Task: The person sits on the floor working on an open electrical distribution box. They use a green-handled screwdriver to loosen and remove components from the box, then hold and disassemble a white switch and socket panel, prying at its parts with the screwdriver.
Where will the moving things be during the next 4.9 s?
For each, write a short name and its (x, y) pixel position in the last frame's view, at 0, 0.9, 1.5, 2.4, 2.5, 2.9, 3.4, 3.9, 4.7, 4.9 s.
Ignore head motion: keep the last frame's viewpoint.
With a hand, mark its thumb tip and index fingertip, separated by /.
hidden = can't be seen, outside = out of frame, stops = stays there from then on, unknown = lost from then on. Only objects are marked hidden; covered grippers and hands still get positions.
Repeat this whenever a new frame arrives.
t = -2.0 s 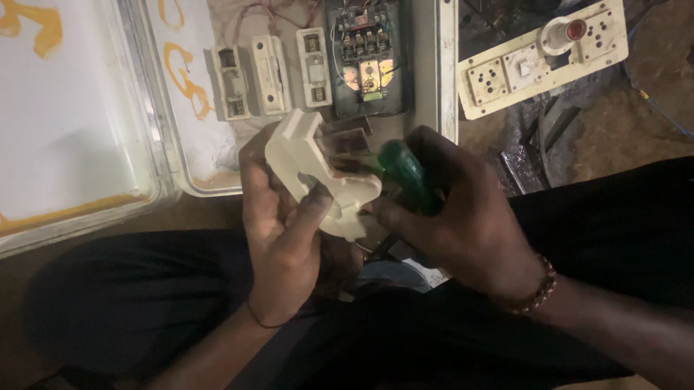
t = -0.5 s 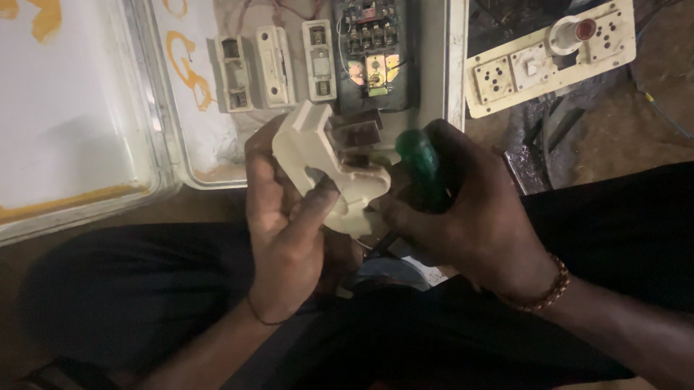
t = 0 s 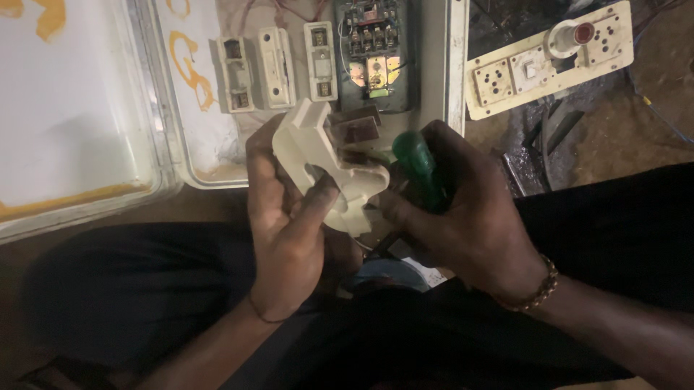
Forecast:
white ceramic fuse carrier with metal blades: (329, 171) (333, 172) (341, 169) (354, 176) (356, 174) (374, 181) (372, 176) (376, 184) (344, 183) (290, 170)
green-handled screwdriver: (423, 175) (417, 177) (427, 179) (427, 178) (427, 177) (445, 175) (603, 206) (614, 210) (673, 171) (669, 157)
left hand: (332, 189)/(299, 119) (334, 187)/(303, 122) (355, 211)/(303, 109) (354, 215)/(320, 117) (355, 213)/(321, 116) (362, 203)/(377, 161) (360, 204)/(371, 127) (357, 206)/(355, 120) (317, 208)/(331, 130) (272, 212)/(284, 161)
right hand: (383, 200)/(401, 165) (383, 209)/(397, 174) (387, 209)/(402, 176) (402, 218)/(406, 173) (395, 213)/(401, 165) (423, 196)/(427, 189) (678, 168)/(658, 143) outside/(693, 167) outside (668, 155)/(665, 139)

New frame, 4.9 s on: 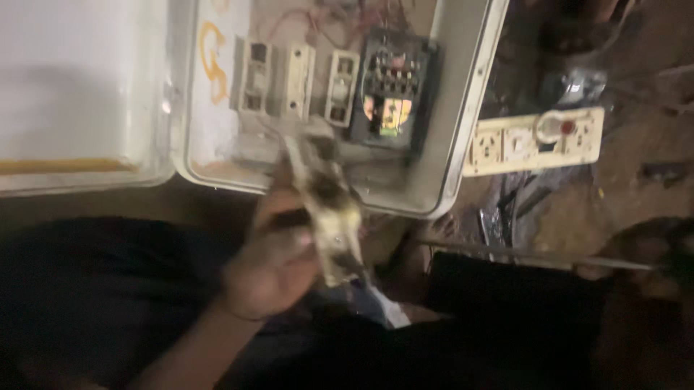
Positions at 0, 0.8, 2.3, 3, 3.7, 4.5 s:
white ceramic fuse carrier with metal blades: (327, 206) (267, 212) (235, 218) (253, 203) (329, 219) (338, 223)
green-handled screwdriver: (629, 265) (399, 273) hidden (480, 250) (588, 262) (555, 240)
left hand: (305, 244)/(321, 195) (230, 233)/(252, 166) (203, 233)/(221, 166) (215, 206)/(251, 172) (298, 201)/(317, 162) (309, 209)/(335, 185)
right hand: (629, 264)/(628, 250) (380, 275)/(382, 255) (341, 277)/(348, 240) (478, 248)/(495, 236) (608, 265)/(601, 265) (593, 246)/(587, 249)

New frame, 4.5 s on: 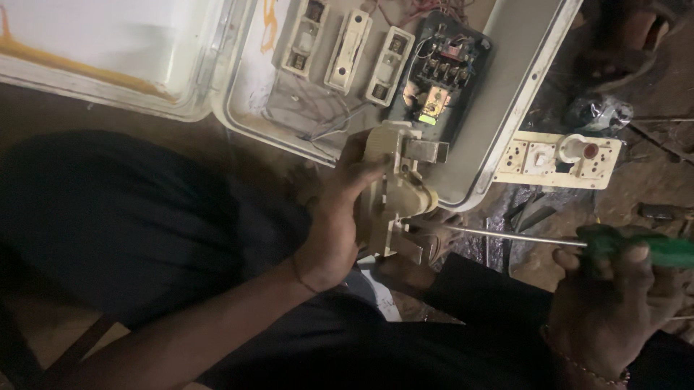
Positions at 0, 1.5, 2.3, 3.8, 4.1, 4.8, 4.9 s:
white ceramic fuse carrier with metal blades: (396, 190) (403, 193) (413, 180) hidden (416, 213) (409, 212) (414, 218)
green-handled screwdriver: (591, 246) (567, 237) (582, 240) (569, 246) (595, 271) (639, 278) outside
left hand: (371, 169)/(398, 152) (371, 160)/(398, 153) (422, 222)/(436, 196) (383, 225)/(386, 208) (420, 259)/(427, 231) (413, 259)/(420, 189) (417, 268)/(416, 176)
right hand: (629, 256)/(622, 259) (611, 240)/(588, 247) (630, 245)/(605, 257) (589, 263)/(571, 249) (607, 276)/(611, 266) (692, 283)/(656, 276) outside/(649, 292)

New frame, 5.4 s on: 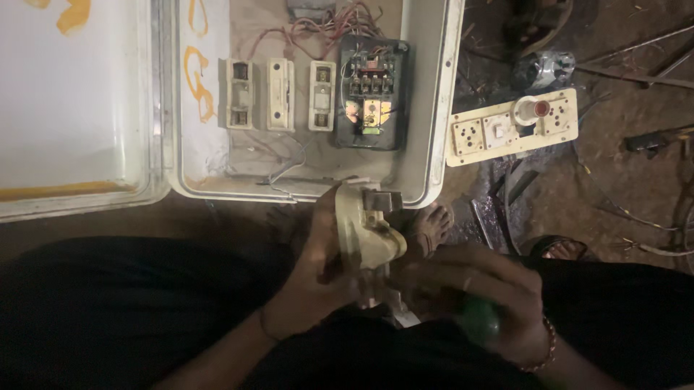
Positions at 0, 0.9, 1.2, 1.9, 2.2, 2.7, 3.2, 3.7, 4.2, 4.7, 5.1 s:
white ceramic fuse carrier with metal blades: (367, 238) (335, 239) (324, 210) (339, 224) (335, 228) (331, 223) (328, 228) (326, 229) (329, 226) (333, 224) (327, 226)
green-handled screwdriver: (477, 319) (455, 246) (451, 244) (440, 241) (416, 235) (385, 236) (380, 239) (372, 242) stops
left hand: (371, 273)/(351, 184) (327, 259)/(334, 215) (336, 239)/(336, 198) (330, 251)/(309, 184) (347, 259)/(312, 177) (349, 253)/(300, 181) (346, 257)/(295, 187) (342, 254)/(297, 188) (341, 245)/(306, 181) (354, 247)/(301, 183) (341, 244)/(297, 186)
right hand: (432, 299)/(421, 274) (375, 318)/(350, 303) (373, 285)/(359, 257) (397, 254)/(391, 226) (383, 256)/(376, 246) (361, 262)/(362, 229) (365, 258)/(356, 248) (359, 259)/(353, 244) (361, 258)/(355, 248) (364, 256)/(360, 236) (358, 255)/(357, 243)

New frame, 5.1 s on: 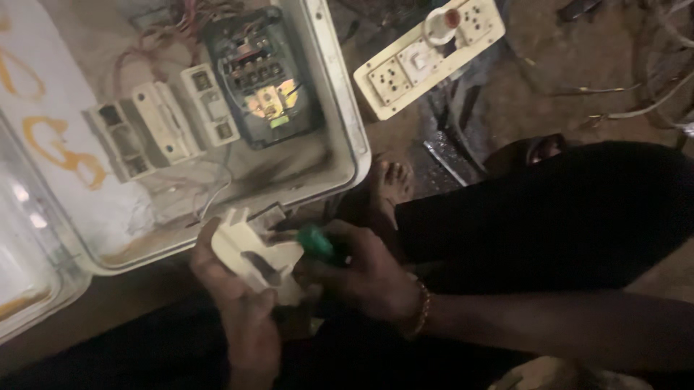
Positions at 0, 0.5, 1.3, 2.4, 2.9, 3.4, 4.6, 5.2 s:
white ceramic fuse carrier with metal blades: (258, 255) (259, 248) (264, 247) (221, 246) hidden hidden (152, 241) (156, 243)
green-handled screwdriver: (319, 245) (317, 240) (321, 240) (333, 217) hidden hidden (413, 210) (405, 216)
left hand: (264, 280)/(215, 224) (275, 242)/(243, 212) (281, 269)/(220, 223) (224, 255)/(202, 224) unknown
right hand: (305, 268)/(304, 253) (307, 270)/(298, 236) (311, 266)/(295, 232) (315, 240)/(313, 211) unknown

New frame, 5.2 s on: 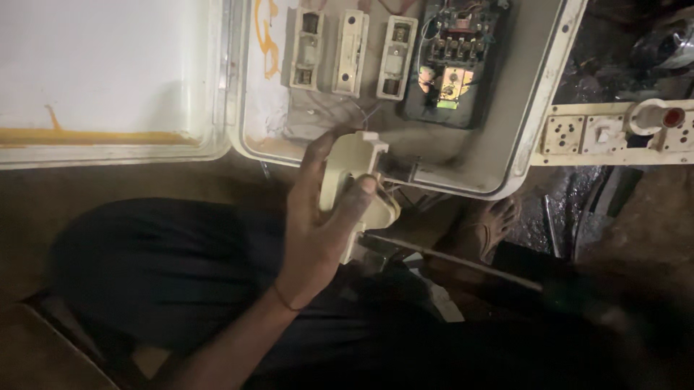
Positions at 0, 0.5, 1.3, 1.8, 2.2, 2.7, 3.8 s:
white ceramic fuse carrier with metal blades: (358, 193) (358, 186) (336, 199) (334, 207) (327, 204) (329, 202) (310, 199)
green-handled screwdriver: (548, 290) (539, 285) (528, 288) (528, 292) (528, 296) (528, 294) (518, 284)
left hand: (368, 182)/(355, 127) (367, 178)/(349, 124) (354, 195)/(330, 132) (348, 203)/(332, 142) (341, 199)/(321, 143) (340, 195)/(323, 141) (319, 195)/(302, 140)
right hand: (577, 305)/(593, 273) (568, 300)/(575, 265) (555, 288)/(546, 285) (545, 301)/(534, 289) (545, 309)/(536, 287) (536, 322)/(536, 277) (543, 301)/(537, 293)

